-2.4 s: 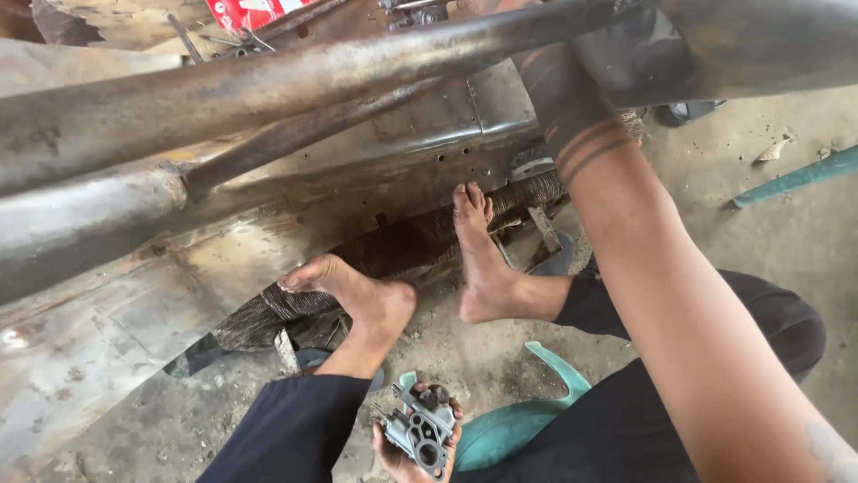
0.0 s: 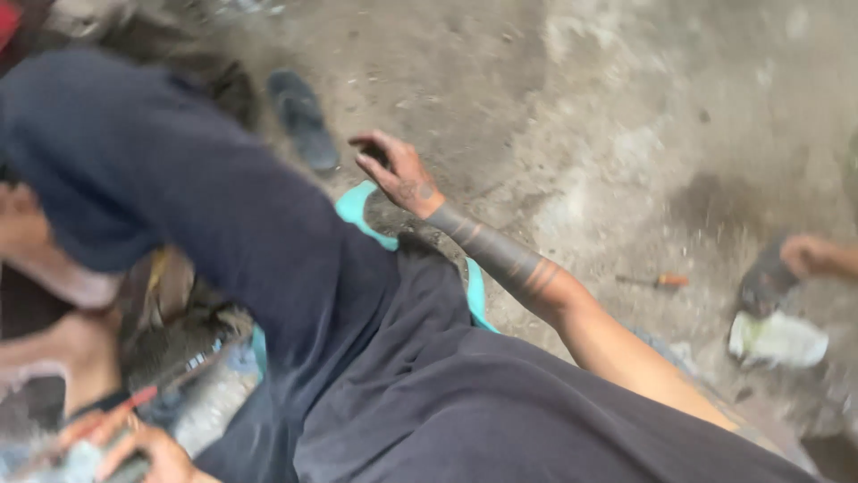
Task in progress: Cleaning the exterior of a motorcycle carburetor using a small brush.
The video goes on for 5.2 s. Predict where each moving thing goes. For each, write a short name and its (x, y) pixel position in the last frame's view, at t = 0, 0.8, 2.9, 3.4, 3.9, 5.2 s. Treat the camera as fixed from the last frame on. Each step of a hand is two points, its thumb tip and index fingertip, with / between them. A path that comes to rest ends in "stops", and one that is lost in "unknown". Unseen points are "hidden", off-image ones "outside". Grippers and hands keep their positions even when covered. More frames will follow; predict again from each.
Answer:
right hand: (363, 160)/(357, 144) outside outside unknown

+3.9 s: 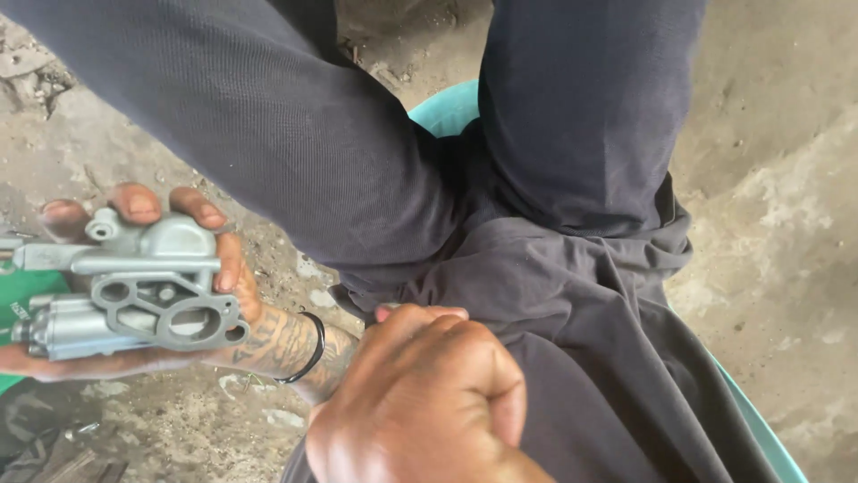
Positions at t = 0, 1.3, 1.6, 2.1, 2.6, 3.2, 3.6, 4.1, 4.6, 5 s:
grey metal carburetor: (131, 288) (382, 200) (379, 189) (372, 192) (389, 174) (397, 216) (388, 279) (413, 264) (428, 220) (439, 222)
small red-handled brush: hidden (475, 199) (464, 191) (470, 223) (488, 197) (506, 238) (595, 247) (573, 257) (620, 227) (589, 172)
left hand: outside/(60, 194) (307, 201)/(383, 100) (319, 201)/(371, 102) (281, 169)/(382, 94) (337, 175)/(375, 97) (377, 266)/(412, 140) (369, 337)/(425, 217) (402, 328)/(449, 199) (372, 219)/(451, 149) (371, 184)/(470, 154)
right hand: (407, 306)/(448, 320) (516, 198)/(511, 203) (508, 210)/(514, 220) (504, 232)/(496, 231) (529, 211)/(537, 221) (545, 238)/(561, 269) (628, 249)/(629, 252) (606, 268)/(617, 250) (667, 247)/(662, 241) (619, 208)/(619, 200)

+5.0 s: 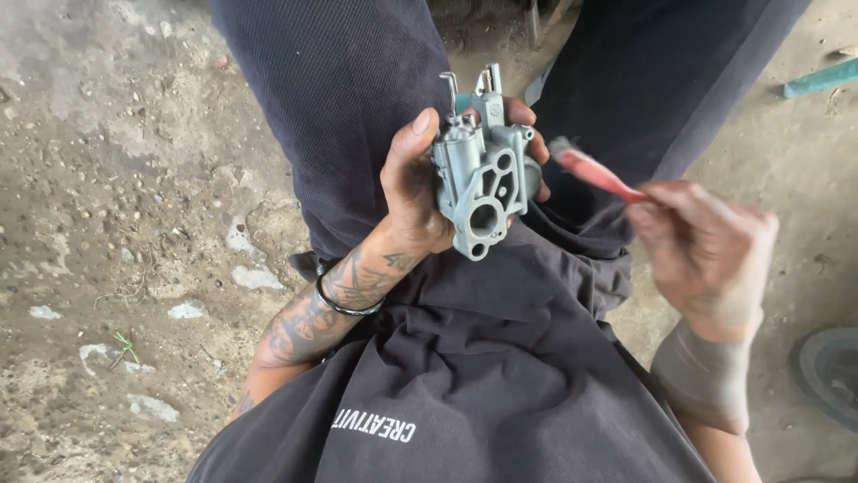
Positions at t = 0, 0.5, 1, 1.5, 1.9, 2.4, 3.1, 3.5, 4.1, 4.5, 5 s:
grey metal carburetor: (483, 178) (507, 208) (503, 210) (503, 203) (525, 225) (516, 210) (518, 211) (529, 199) (492, 193) (499, 197) (514, 204)
small red-handled brush: (606, 180) (550, 250) (583, 215) (636, 201) (649, 265) (554, 226) (645, 242) (551, 230) (597, 218) (607, 197) (574, 219)
left hand: (432, 119)/(530, 121) (463, 143)/(556, 141) (470, 150)/(559, 143) (528, 270)/(542, 132) (554, 263)/(589, 161) (543, 245)/(570, 131) (530, 238)/(592, 151) (521, 180)/(605, 156) (497, 231)/(550, 114) (511, 229)/(552, 117) (541, 261)/(556, 92)
right hand: (627, 216)/(625, 212) (599, 250)/(599, 239) (627, 229)/(621, 225) (668, 222)/(644, 229) (674, 273)/(668, 254) (576, 252)/(589, 227) (679, 283)/(672, 253) (574, 246)/(584, 239) (625, 240)/(647, 239) (626, 224)/(655, 234) (606, 237)/(608, 221)

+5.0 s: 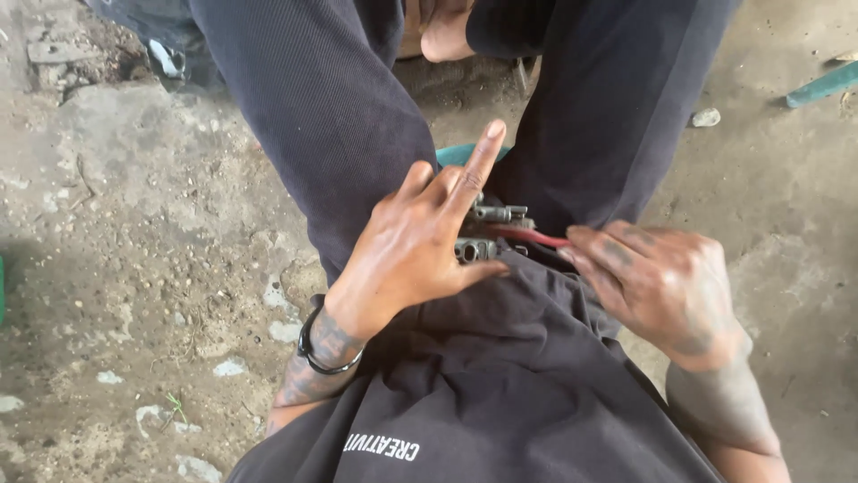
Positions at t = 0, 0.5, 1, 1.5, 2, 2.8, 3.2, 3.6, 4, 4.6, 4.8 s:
grey metal carburetor: (480, 228) (468, 227) (471, 233) (458, 234) (445, 238) (439, 261) (446, 262) (446, 267) (450, 268) (447, 238) (462, 217)
small red-handled brush: (539, 237) (607, 232) (596, 206) (561, 230) (551, 232) (573, 254) (565, 263) (566, 265) (569, 270) (597, 245) (567, 138)
left hand: (516, 277)/(492, 136) (510, 268)/(476, 131) (503, 275)/(485, 146) (500, 279)/(463, 136) (484, 294)/(447, 132) (453, 331)/(433, 141) (462, 330)/(445, 141) (468, 336)/(450, 150) (469, 339)/(454, 154) (444, 298)/(438, 101) (432, 231)/(480, 99)
right hand: (568, 249)/(569, 236) (635, 247)/(643, 234) (617, 229)/(634, 221) (593, 243)/(608, 231) (586, 246)/(603, 233) (606, 270)/(615, 248) (602, 276)/(606, 261) (605, 275)/(609, 259) (609, 281)/(616, 263) (620, 251)/(607, 244) (596, 163)/(601, 158)

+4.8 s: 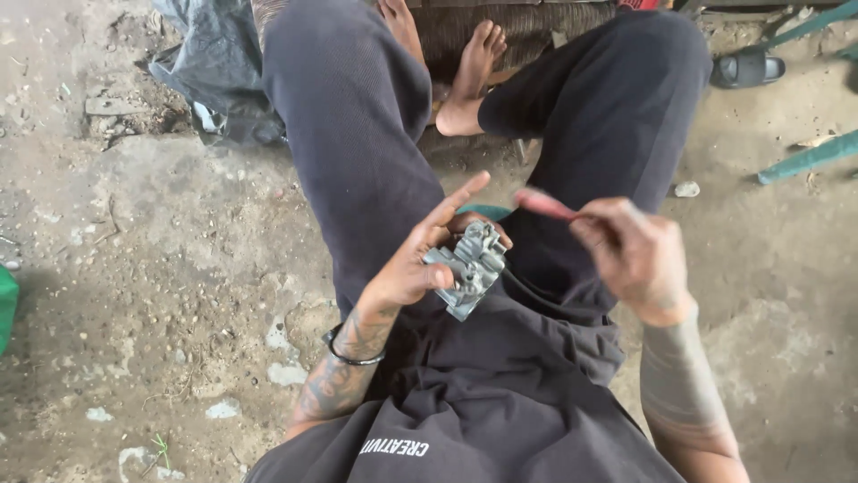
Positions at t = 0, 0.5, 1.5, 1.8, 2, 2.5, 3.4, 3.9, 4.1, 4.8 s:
grey metal carburetor: (469, 268) (459, 213) (398, 27) outside outside outside outside outside outside outside
small red-handled brush: (554, 208) (493, 198) outside (470, 15) outside outside outside outside outside outside
left hand: (446, 278)/(484, 177) (426, 167)/(484, 176) outside outside outside outside outside outside outside outside
right hand: (578, 230)/(581, 225) (519, 184)/(523, 179) outside (490, 5)/outside outside outside outside outside outside outside

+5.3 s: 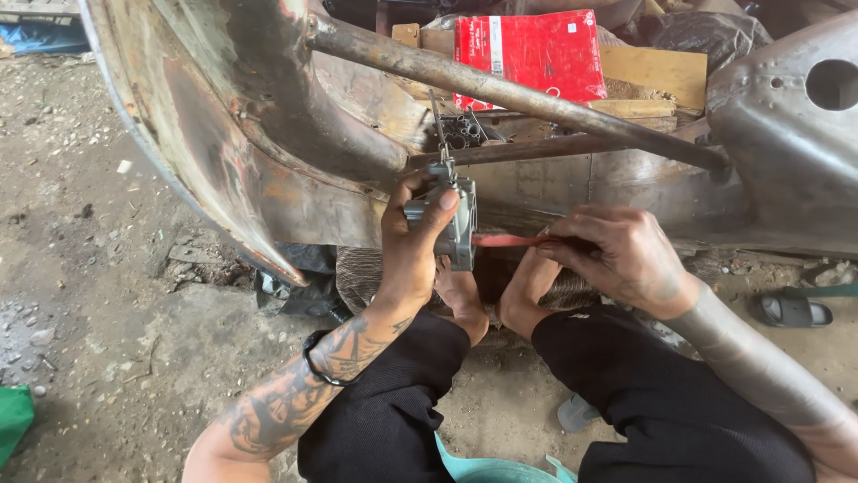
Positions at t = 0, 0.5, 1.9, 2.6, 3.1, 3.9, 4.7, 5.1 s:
grey metal carburetor: (446, 217) (449, 215) (445, 221) (449, 223) (457, 219) (455, 221) (469, 246) (472, 261)
small red-handled brush: (512, 241) (517, 243) (527, 236) (550, 194) (544, 222) (518, 238) (555, 226) (560, 222)
left hand: (454, 195)/(442, 173) (446, 189)/(437, 175) (400, 175)/(435, 177) (403, 175)/(477, 200) (422, 178)/(474, 198) (416, 182)/(475, 199) (446, 199)/(481, 210) (449, 217)/(485, 219)
right hand: (547, 250)/(545, 239) (550, 249)/(547, 238) (565, 246)/(558, 227) (582, 217)/(577, 203) (573, 223)/(573, 204) (549, 235)/(556, 213) (585, 223)/(582, 209) (588, 227)/(587, 211)

